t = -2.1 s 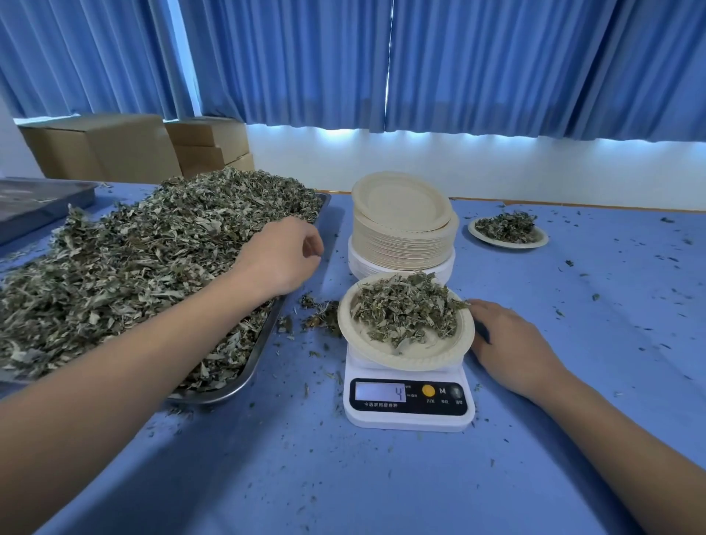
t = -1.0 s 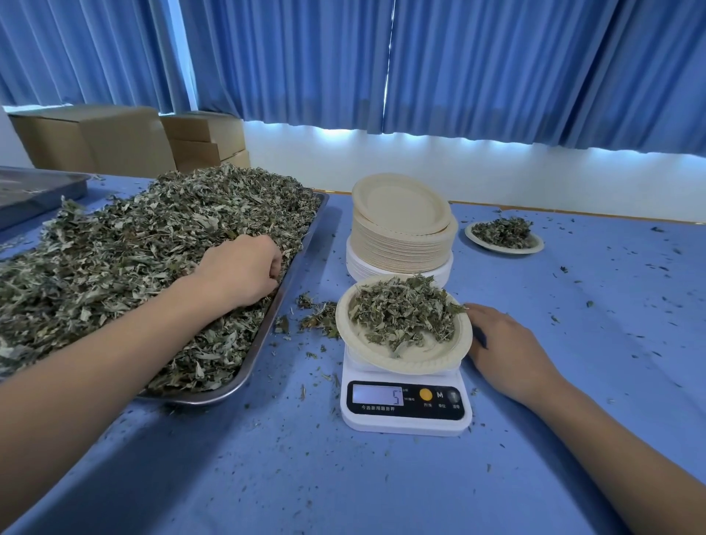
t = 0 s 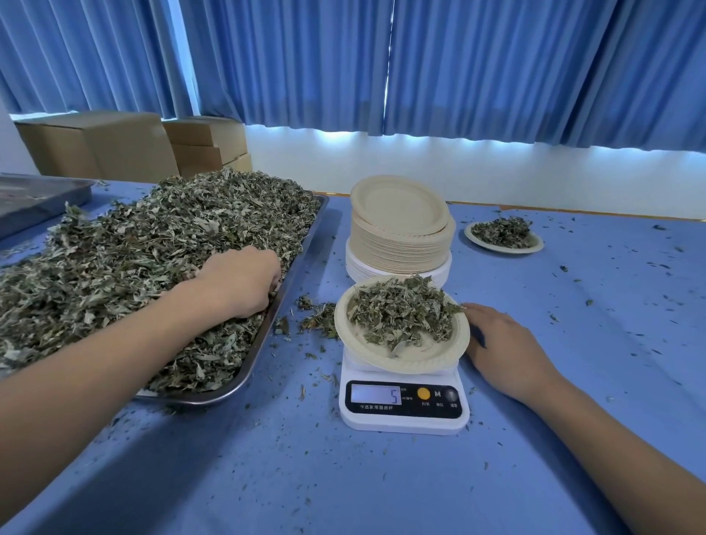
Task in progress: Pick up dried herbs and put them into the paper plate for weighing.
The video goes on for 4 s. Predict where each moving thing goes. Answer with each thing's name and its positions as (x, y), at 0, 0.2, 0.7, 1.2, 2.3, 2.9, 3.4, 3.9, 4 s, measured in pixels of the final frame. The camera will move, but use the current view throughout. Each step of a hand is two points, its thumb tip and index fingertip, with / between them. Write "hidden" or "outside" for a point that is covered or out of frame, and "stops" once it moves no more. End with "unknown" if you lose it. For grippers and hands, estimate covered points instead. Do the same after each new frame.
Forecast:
beige paper plate: (402, 324) (402, 324) (402, 324) (402, 324) (402, 324) (402, 324) (402, 324) (413, 321) (434, 313)
small bunch of dried herbs: (272, 287) (275, 277) (402, 276) (398, 300) hidden hidden hidden hidden hidden
left hand: (252, 289)/(264, 289) (261, 270)/(274, 264) (395, 279)/(406, 272) (409, 309)/(413, 288) (275, 271)/(279, 282) (245, 288)/(257, 285) (306, 259)/(312, 259) (361, 292)/(364, 297) (381, 284)/(384, 292)
right hand: (460, 330)/(453, 332) (461, 330)/(451, 331) (461, 330)/(450, 328) (461, 329)/(455, 332) (461, 330)/(449, 328) (460, 329)/(451, 330) (480, 307)/(466, 299) (470, 308)/(459, 320) (490, 303)/(479, 312)

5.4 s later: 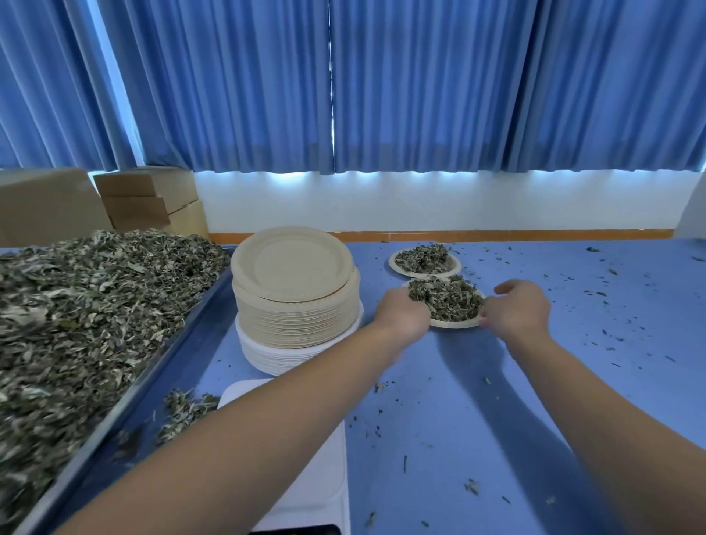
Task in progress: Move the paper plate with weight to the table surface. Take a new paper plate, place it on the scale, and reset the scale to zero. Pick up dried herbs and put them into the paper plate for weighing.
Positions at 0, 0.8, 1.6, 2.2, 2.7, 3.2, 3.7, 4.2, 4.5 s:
beige paper plate: (447, 306) (430, 314) stops
beige paper plate: (292, 264) (287, 262) (279, 320) (264, 427) (273, 426) (248, 446) stops
left hand: (417, 312)/(426, 304) (245, 258)/(221, 275) (201, 314)/(205, 341) (192, 424)/(160, 477) (148, 413)/(187, 403) (161, 399)/(180, 378) (132, 351)/(158, 302) (106, 339)/(144, 317) (120, 336)/(159, 308)
right hand: (492, 309)/(491, 302) (335, 275)/(346, 275) (355, 316)/(343, 337) (343, 406)/(358, 469) (365, 384)/(360, 481) (351, 391)/(367, 485) (372, 376)/(399, 415) (370, 395)/(392, 416) (373, 395)/(392, 415)

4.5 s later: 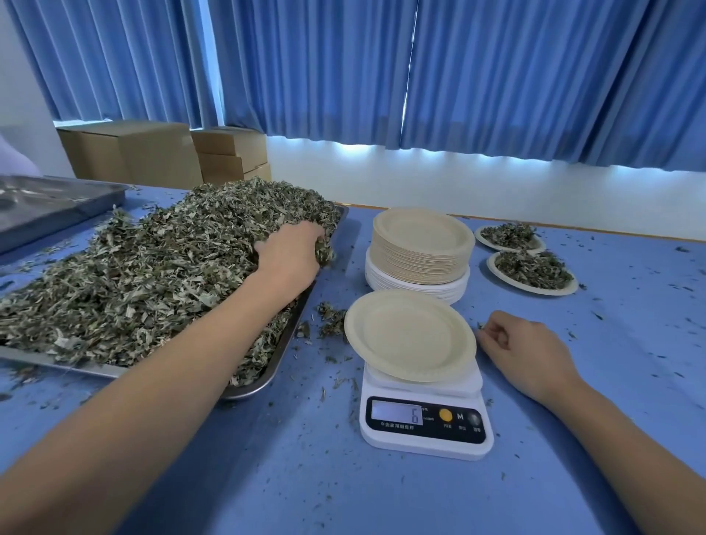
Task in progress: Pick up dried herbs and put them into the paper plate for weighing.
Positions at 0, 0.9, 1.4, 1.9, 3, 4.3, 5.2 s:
handful of dried herbs: (320, 250) (408, 278) (410, 338) stops
left hand: (295, 255)/(318, 240) (420, 284)/(415, 264) (326, 252)/(325, 252) (272, 273)/(280, 268) (291, 269)/(306, 266) (418, 275)/(416, 267) (263, 271)/(270, 273)

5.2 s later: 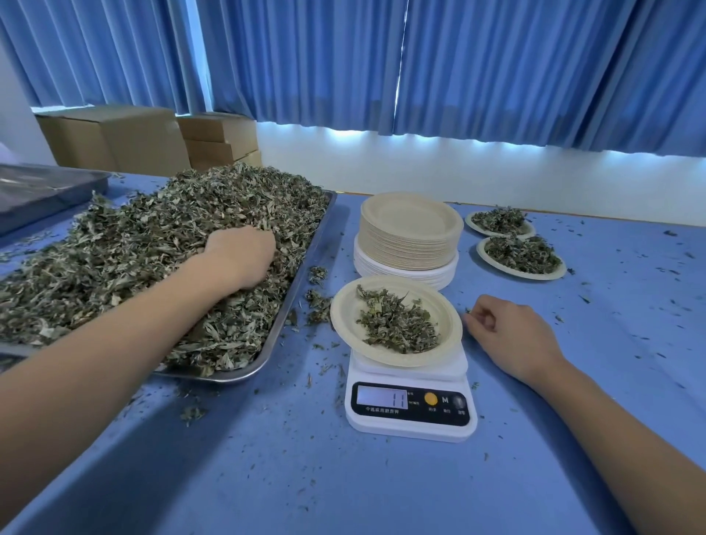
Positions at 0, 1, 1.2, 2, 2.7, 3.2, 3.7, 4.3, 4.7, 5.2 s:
pinch of dried herbs: hidden hidden (386, 305) (302, 219) hidden hidden hidden hidden hidden hidden
left hand: (249, 259)/(256, 261) (393, 302)/(400, 280) (392, 314)/(402, 297) (300, 228)/(310, 226) (277, 245)/(279, 251) (326, 234)/(319, 245) (370, 258)/(343, 274) (372, 265)/(350, 277) (387, 276)/(384, 279) (409, 301)/(406, 302)

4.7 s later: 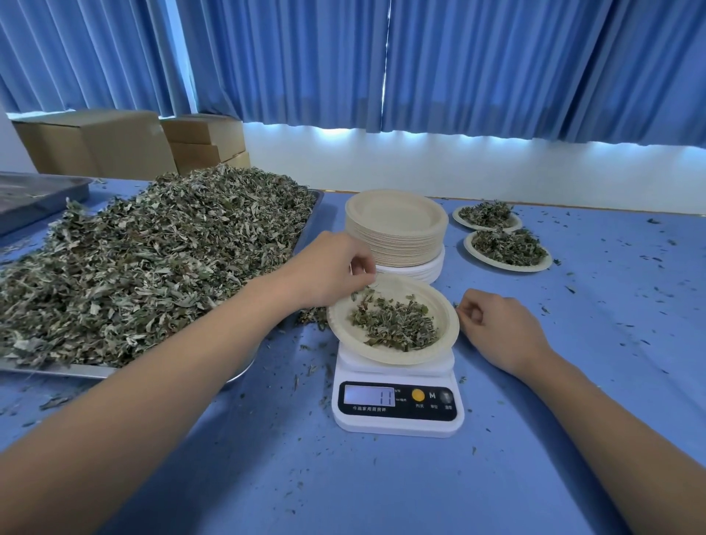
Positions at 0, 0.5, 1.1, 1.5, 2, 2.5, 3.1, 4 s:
left hand: (373, 274)/(370, 277) (395, 298)/(393, 299) (378, 327)/(393, 318) (393, 284)/(398, 279) (410, 324)/(416, 313) (409, 298)/(410, 298) (465, 418)/(459, 393) (452, 414)/(438, 400)

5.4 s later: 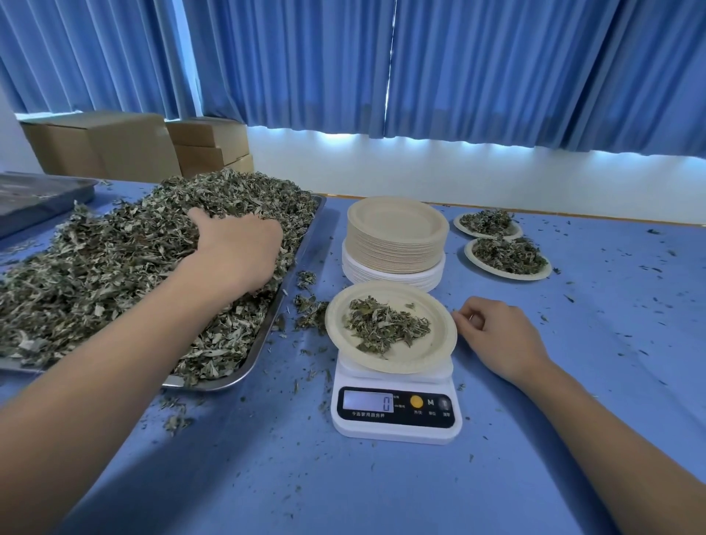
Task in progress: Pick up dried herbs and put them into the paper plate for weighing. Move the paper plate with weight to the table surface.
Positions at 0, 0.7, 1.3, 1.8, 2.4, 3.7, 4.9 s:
beige paper plate: (392, 327) (392, 327) (392, 327) (392, 327) (491, 313) (543, 310) (543, 310)
small bunch of dried herbs: (276, 265) (387, 300) (388, 312) hidden hidden hidden hidden
left hand: (243, 258)/(257, 256) (403, 307)/(403, 287) (307, 246)/(318, 244) (311, 260)/(315, 266) (448, 287)/(426, 294) (437, 251)/(445, 259) (371, 246)/(375, 244)
right hand: (453, 312)/(467, 332) (453, 312)/(466, 332) (453, 312)/(465, 331) (460, 280)/(450, 300) (524, 306)/(515, 305) (454, 253)/(446, 239) (391, 240)/(391, 237)

